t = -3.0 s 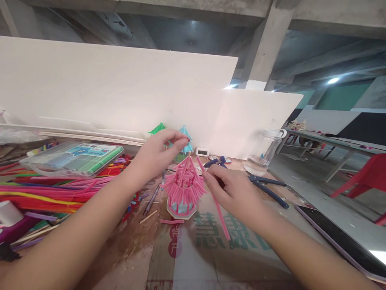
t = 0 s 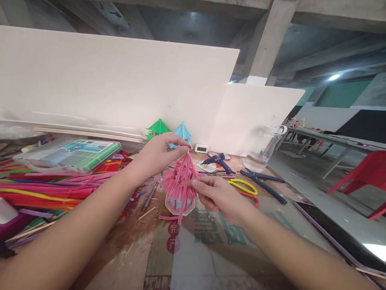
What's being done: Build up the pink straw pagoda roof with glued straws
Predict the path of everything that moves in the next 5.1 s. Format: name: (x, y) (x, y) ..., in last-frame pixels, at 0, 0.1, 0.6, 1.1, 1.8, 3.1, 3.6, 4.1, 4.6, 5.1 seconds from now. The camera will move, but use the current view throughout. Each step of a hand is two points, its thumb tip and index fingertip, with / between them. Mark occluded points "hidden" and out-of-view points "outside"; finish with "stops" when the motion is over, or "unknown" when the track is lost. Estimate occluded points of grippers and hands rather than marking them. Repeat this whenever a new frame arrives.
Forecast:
pink straw pagoda: (180, 185) (181, 185) (181, 185) (181, 185) (182, 185) (189, 188) stops
long pink straw: (185, 190) (183, 190) (195, 195) (195, 194) (193, 191) (201, 196) (199, 198) (198, 199) stops
left hand: (189, 148)/(189, 150) (189, 148)/(189, 150) (188, 148)/(190, 150) (187, 148)/(189, 150) (189, 146)/(187, 150) (199, 152)/(196, 154) (199, 160)/(196, 158) stops
right hand: (189, 182)/(198, 195) (188, 183)/(197, 195) (188, 182)/(199, 195) (188, 180)/(198, 193) (204, 174)/(209, 180) (199, 190)/(210, 203) (197, 189)/(208, 204) (198, 190)/(204, 203) stops

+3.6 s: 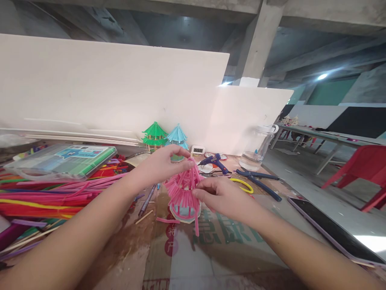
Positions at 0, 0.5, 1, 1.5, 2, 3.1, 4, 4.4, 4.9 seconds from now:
left hand: (193, 162)/(191, 160) (192, 161)/(191, 163) (192, 162)/(191, 162) (191, 162)/(191, 163) (192, 163)/(192, 162) (191, 148)/(189, 148) (228, 194)/(233, 175) (216, 180)/(212, 189) (176, 147)/(171, 156)
right hand: (193, 191)/(204, 205) (194, 192)/(201, 204) (192, 193)/(198, 205) (192, 191)/(199, 203) (194, 188)/(204, 200) (220, 155)/(224, 163) (277, 176)/(239, 167) (264, 167)/(233, 163) (235, 148)/(237, 158)

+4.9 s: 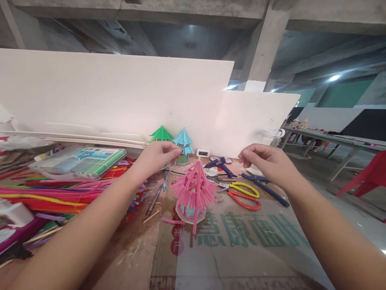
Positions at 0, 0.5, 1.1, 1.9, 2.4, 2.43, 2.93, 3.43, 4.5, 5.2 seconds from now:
pink straw pagoda: (194, 192) (194, 192) (194, 192) (194, 192) (194, 192) (194, 192) (194, 192) (194, 190) hidden (192, 182)
red and yellow scissors: (236, 191) (236, 191) (236, 191) (236, 191) (236, 191) (236, 191) (236, 191) (237, 191) (252, 195) (244, 198)
left hand: (183, 149)/(177, 159) (181, 156)/(178, 156) (176, 150)/(176, 153) (190, 153)/(191, 149) (186, 146)/(192, 148) (187, 147)/(193, 147) (192, 160)/(192, 157) (177, 208)/(187, 178) unknown
right hand: (240, 152)/(242, 162) (228, 163)/(228, 171) (225, 166)/(225, 175) (223, 179)/(223, 189) (227, 162)/(225, 171) (229, 162)/(227, 173) (222, 181)/(223, 185) (242, 192)/(226, 183) (245, 203)/(241, 200) (235, 207)/(232, 204)

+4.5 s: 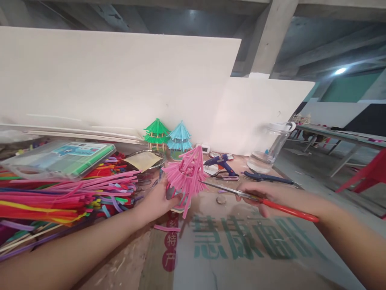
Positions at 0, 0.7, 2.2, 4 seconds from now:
long pink straw: (191, 185) (191, 185) (191, 185) (207, 216)
red and yellow scissors: (259, 200) (249, 203) (251, 204) (241, 192)
right hand: (251, 209)/(245, 204) (238, 213)/(235, 209) (240, 219)/(236, 209) (215, 215)/(211, 219)

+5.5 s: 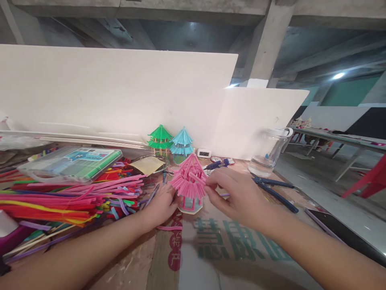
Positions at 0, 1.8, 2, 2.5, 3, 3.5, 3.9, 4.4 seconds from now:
blue hot glue gun: (220, 164) (222, 166) (221, 166) (235, 149) (248, 144) (267, 137) (241, 156) (233, 162)
left hand: (181, 198)/(180, 199) (180, 139)/(180, 138) (181, 141)/(182, 143) (185, 144)/(182, 148) (190, 151)/(191, 147) (189, 157)/(187, 158) (188, 161)/(185, 165) (189, 165)/(183, 170)
right hand: (208, 187)/(207, 193) (226, 172)/(226, 163) (224, 173)/(223, 167) (229, 158)/(229, 159) (231, 154)/(227, 150) (243, 146)/(242, 151) (229, 165)/(233, 167) (219, 172)/(225, 170)

